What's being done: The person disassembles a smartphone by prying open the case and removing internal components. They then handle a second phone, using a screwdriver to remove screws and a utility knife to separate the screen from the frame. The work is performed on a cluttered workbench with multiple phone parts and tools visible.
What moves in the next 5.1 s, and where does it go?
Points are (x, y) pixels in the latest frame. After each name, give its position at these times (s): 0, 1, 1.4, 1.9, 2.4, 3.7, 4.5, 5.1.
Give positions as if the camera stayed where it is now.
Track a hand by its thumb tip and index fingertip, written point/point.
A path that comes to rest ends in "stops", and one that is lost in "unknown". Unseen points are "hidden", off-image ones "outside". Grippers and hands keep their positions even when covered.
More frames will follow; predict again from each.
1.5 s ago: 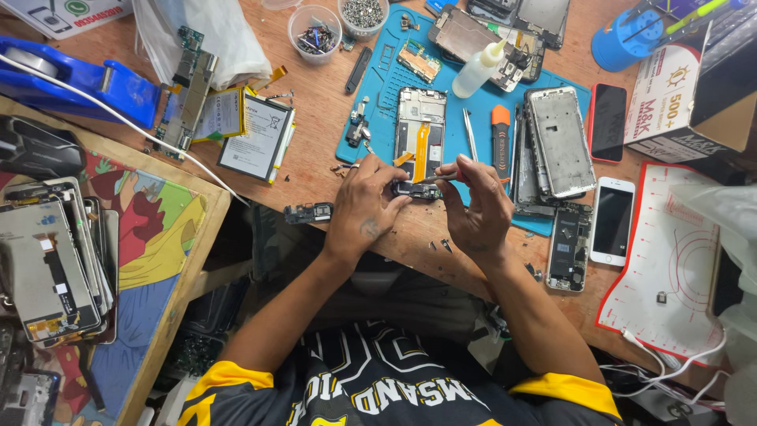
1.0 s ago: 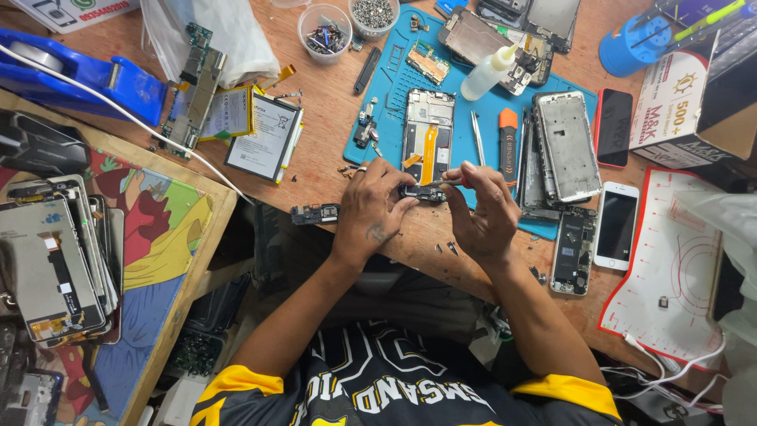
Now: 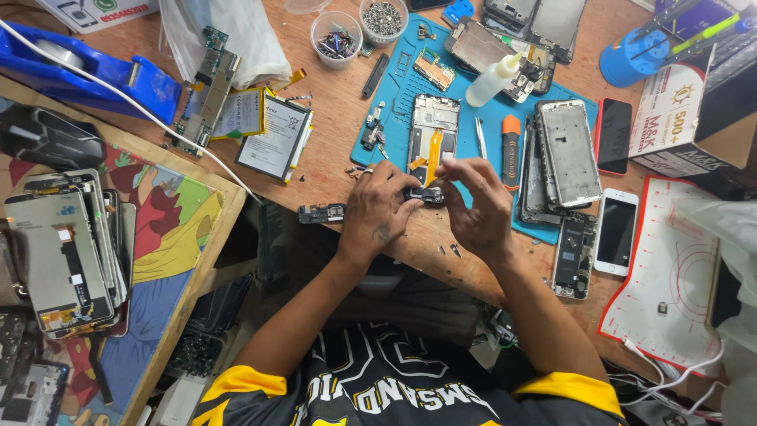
small screwdriver with red cap: (442, 179) (449, 176) (451, 179) (473, 174) (477, 176) (431, 176) stops
left hand: (423, 206)/(417, 186) (422, 207)/(417, 185) (424, 201)/(418, 185) (409, 139)/(401, 141) (377, 37)/(388, 17) (415, 203)/(405, 176) stops
right hand: (438, 183)/(444, 157) (444, 182)/(460, 149) (455, 184)/(475, 151) (474, 179)/(503, 149) (478, 180)/(505, 154) (422, 182)/(437, 159) (417, 193)/(432, 160) (420, 190)/(441, 157)

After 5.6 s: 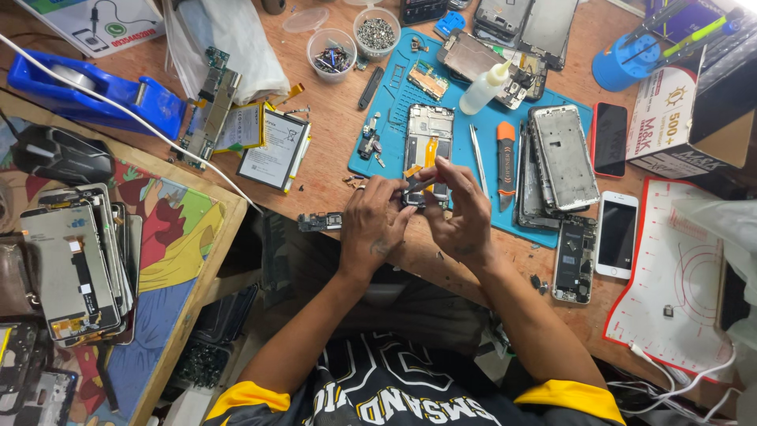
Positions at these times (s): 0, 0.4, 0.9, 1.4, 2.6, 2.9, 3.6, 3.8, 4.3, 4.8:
small screwdriver with red cap: (423, 185) (423, 181) (436, 181) (483, 164) (496, 162) (456, 123) (424, 83) (437, 89) (496, 142) (473, 168)
left hand: (413, 211)/(403, 185) (412, 211)/(404, 185) (414, 205)/(408, 190) (383, 117)/(384, 112) (370, 95)/(369, 78) (368, 93)/(370, 82) (385, 91)/(383, 70) (395, 80)/(393, 78) (372, 7)/(378, 1) (420, 213)/(410, 197)
right hand: (422, 195)/(437, 160) (413, 197)/(437, 160) (430, 189)/(462, 154) (468, 171)/(515, 131) (490, 160)/(524, 141) (436, 121)/(456, 117) (426, 87)/(443, 80) (442, 94)/(460, 86) (494, 142)/(514, 132) (465, 184)/(476, 149)

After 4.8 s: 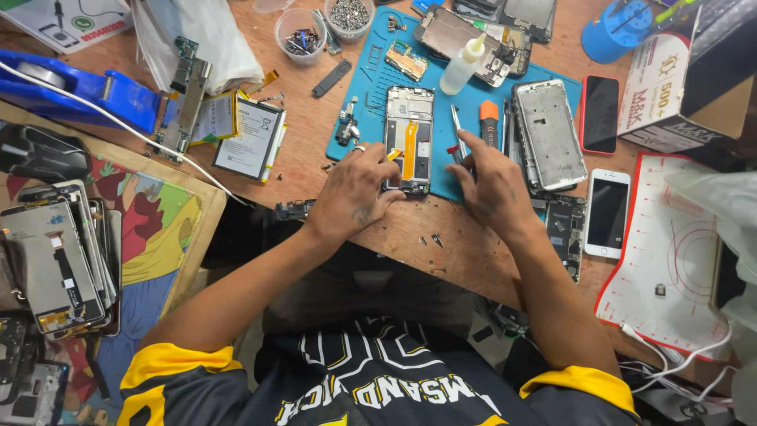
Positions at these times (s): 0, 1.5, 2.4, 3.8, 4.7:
left hand: (404, 201)/(393, 185) (404, 198)/(396, 181) (401, 180)/(402, 177) (395, 164)/(398, 170) (397, 183)/(397, 171)
right hand: (451, 169)/(461, 132) (421, 201)/(429, 182) (433, 174)/(435, 171) (423, 183)/(427, 178) (429, 185)/(430, 201)

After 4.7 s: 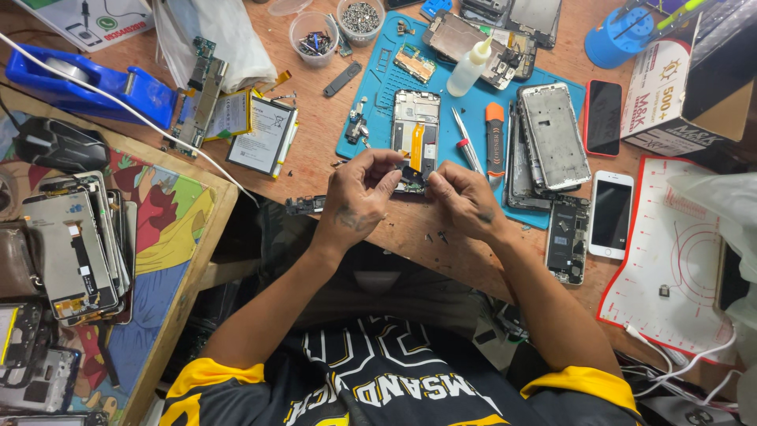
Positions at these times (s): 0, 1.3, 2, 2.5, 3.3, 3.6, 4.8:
small black speaker module: (408, 175) (309, 174) stops
metal tweezers: (462, 131) (462, 131) (453, 150) (472, 183) (469, 196) (470, 199) (480, 130)
left hand: (399, 175)/(400, 163) (405, 193)/(400, 144) stops
right hand: (431, 179)/(432, 195) (439, 156)/(438, 144) (439, 135)/(444, 134) (461, 135)/(461, 123) (417, 128)/(423, 126) (427, 129)/(429, 127) (417, 185)/(418, 174)

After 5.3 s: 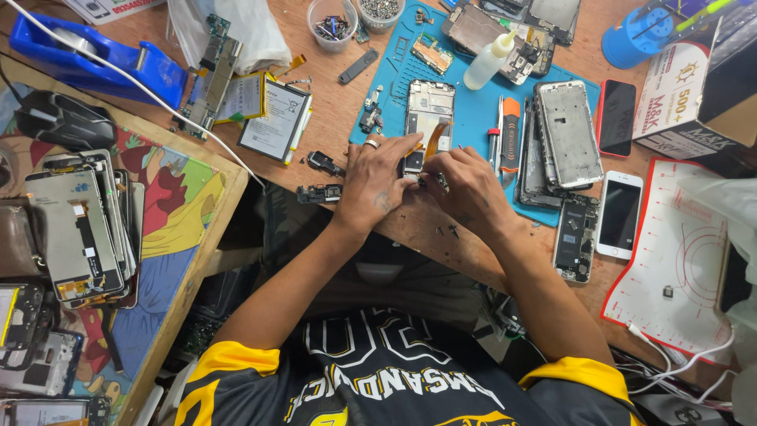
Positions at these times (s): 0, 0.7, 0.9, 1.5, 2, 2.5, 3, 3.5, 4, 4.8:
left hand: (418, 186)/(420, 133) (418, 186)/(420, 133) (418, 186)/(420, 132) (420, 188)/(421, 133) (429, 179)/(427, 165) (426, 162)/(419, 162) (426, 160)/(418, 159) (420, 151)/(415, 150) (410, 134)/(405, 142) (437, 162)/(436, 167)
right hand: (425, 179)/(431, 170) (423, 178)/(429, 169) (425, 176)/(427, 168) (436, 163)/(444, 151) (451, 163)/(452, 152) (440, 178)/(445, 156) (438, 177)/(444, 155) (438, 177)/(445, 157) (439, 178)/(445, 158) (461, 167)/(449, 154)

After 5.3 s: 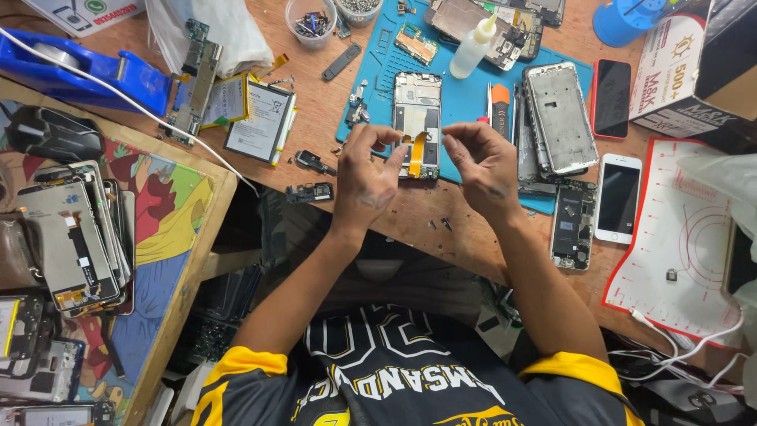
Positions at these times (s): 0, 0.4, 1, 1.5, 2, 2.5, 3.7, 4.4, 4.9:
long orange flex cable: (416, 155) (415, 157) (431, 171) (436, 173) (352, 167) (272, 297) hidden hidden hidden
left hand: (406, 150)/(398, 138) (413, 140)/(410, 125) (430, 149)/(420, 152) (428, 146)/(416, 152) (335, 150)/(331, 147) (274, 282)/(272, 272) outside (367, 195)/(359, 186) (410, 139)/(402, 134)
right hand: (447, 141)/(445, 135) (424, 145)/(426, 135) (435, 140)/(446, 132) (455, 143)/(464, 133) (438, 159)/(447, 146) (383, 190)/(381, 182) (399, 163)/(399, 160) (452, 141)/(457, 135) (426, 188)/(435, 163)

